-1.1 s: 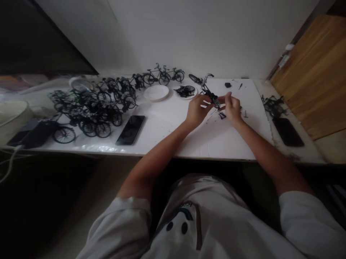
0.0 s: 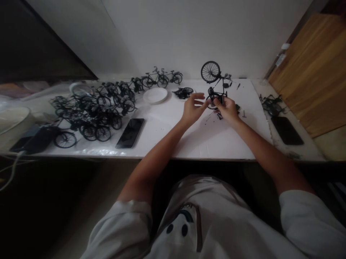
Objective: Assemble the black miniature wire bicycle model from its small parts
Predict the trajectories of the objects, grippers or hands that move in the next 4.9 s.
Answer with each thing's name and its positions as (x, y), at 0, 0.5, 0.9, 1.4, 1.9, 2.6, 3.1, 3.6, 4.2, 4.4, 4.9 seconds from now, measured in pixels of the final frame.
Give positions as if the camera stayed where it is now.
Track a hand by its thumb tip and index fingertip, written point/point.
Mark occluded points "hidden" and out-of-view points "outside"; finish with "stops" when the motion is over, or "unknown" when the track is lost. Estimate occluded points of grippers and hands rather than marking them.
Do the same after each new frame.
black miniature bicycle model: (216, 85) (211, 88) (201, 86) (201, 86) (201, 86) (202, 86) (207, 91) stops
left hand: (211, 100)/(205, 97) (212, 102)/(211, 104) (206, 97)/(203, 101) (205, 96)/(202, 100) (206, 96)/(202, 101) (206, 98)/(201, 102) (204, 102)/(201, 101) (206, 101)/(202, 101) (205, 102)/(202, 101) (204, 101)/(201, 100) (207, 102)/(202, 102)
right hand: (214, 98)/(213, 100) (211, 101)/(210, 103) (212, 105)/(210, 104) (215, 113)/(213, 109) (219, 111)/(216, 109) (214, 110)/(213, 111) (208, 108)/(209, 111) (207, 105)/(210, 111) (209, 100)/(211, 107) (207, 101)/(209, 108) (208, 103)/(210, 107)

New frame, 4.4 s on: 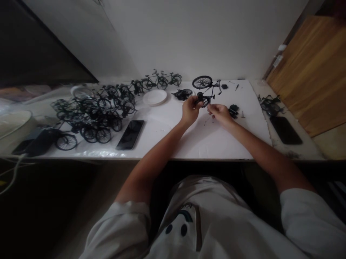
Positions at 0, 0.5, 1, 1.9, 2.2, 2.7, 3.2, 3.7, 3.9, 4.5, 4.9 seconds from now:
black miniature bicycle model: (205, 90) (206, 92) (204, 92) (202, 93) (202, 93) (195, 90) (196, 91) (198, 92) (197, 92) (198, 88) (198, 86)
right hand: (206, 102)/(208, 109) (207, 104)/(209, 108) (207, 103)/(209, 108) (209, 100)/(214, 108) (209, 99)/(215, 107) (209, 100)/(213, 107) (209, 100)/(214, 107) (210, 100)/(215, 108) (210, 99)/(213, 108) (211, 98)/(212, 100) (213, 96)/(213, 103)

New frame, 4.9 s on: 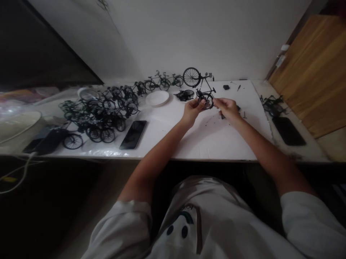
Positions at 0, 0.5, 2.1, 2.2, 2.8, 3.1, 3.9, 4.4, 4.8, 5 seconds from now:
black miniature bicycle model: (200, 87) (198, 86) (207, 87) (207, 87) (208, 87) (208, 88) (210, 89) stops
left hand: (206, 99)/(205, 102) (204, 96)/(202, 102) (211, 101)/(200, 111) (211, 101)/(200, 111) (211, 101)/(198, 111) (211, 102)/(201, 111) (212, 103)/(204, 111) stops
right hand: (214, 97)/(214, 103) (207, 123)/(208, 123) (210, 103)/(212, 105) (210, 103)/(212, 105) (210, 103)/(211, 106) (211, 105)/(212, 107) (211, 105)/(213, 113) (211, 105)/(213, 112) (210, 109)/(213, 108) (212, 106)/(215, 110)

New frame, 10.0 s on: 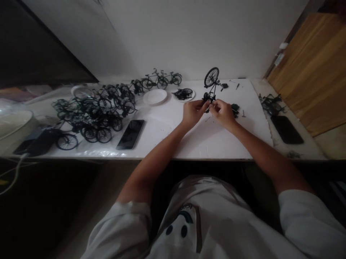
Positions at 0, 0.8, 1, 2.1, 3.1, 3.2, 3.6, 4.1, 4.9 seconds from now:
black miniature bicycle model: (210, 89) (211, 90) (211, 90) (211, 91) (210, 90) (210, 90) (209, 89) (210, 90) (199, 88)
left hand: (210, 102)/(204, 111) (210, 103)/(203, 112) (210, 103)/(203, 112) (210, 103)/(204, 112) (208, 102)/(202, 112) (209, 102)/(201, 112) (208, 102)/(200, 112) (209, 102)/(201, 112) (203, 96)/(202, 103)
right hand: (208, 106)/(213, 109) (208, 107)/(212, 110) (209, 106)/(213, 110) (209, 107)/(212, 111) (209, 110)/(211, 109) (209, 110)/(210, 108) (208, 109)/(209, 107) (208, 109)/(210, 110) (207, 105)/(214, 98)

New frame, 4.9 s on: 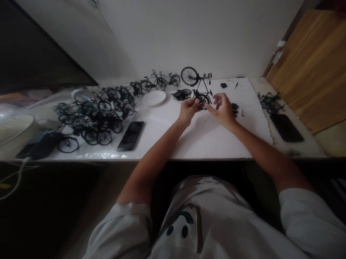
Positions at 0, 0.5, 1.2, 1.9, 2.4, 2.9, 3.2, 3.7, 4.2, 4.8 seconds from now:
black miniature bicycle model: (197, 88) (200, 88) (203, 90) (204, 89) (205, 89) (205, 90) (201, 89) (201, 90) (197, 91) (194, 94)
left hand: (202, 96)/(201, 103) (205, 97)/(203, 103) (206, 100)/(205, 104) (208, 102)/(201, 111) (209, 102)/(201, 111) unknown
right hand: (205, 105)/(213, 98) (206, 103)/(211, 106) (208, 101)/(212, 105) (210, 105)/(209, 106) (210, 106)/(208, 107) (208, 106)/(207, 107) (215, 96)/(215, 99) (210, 99)/(215, 106) (217, 100)/(216, 104) (220, 117)/(221, 111)

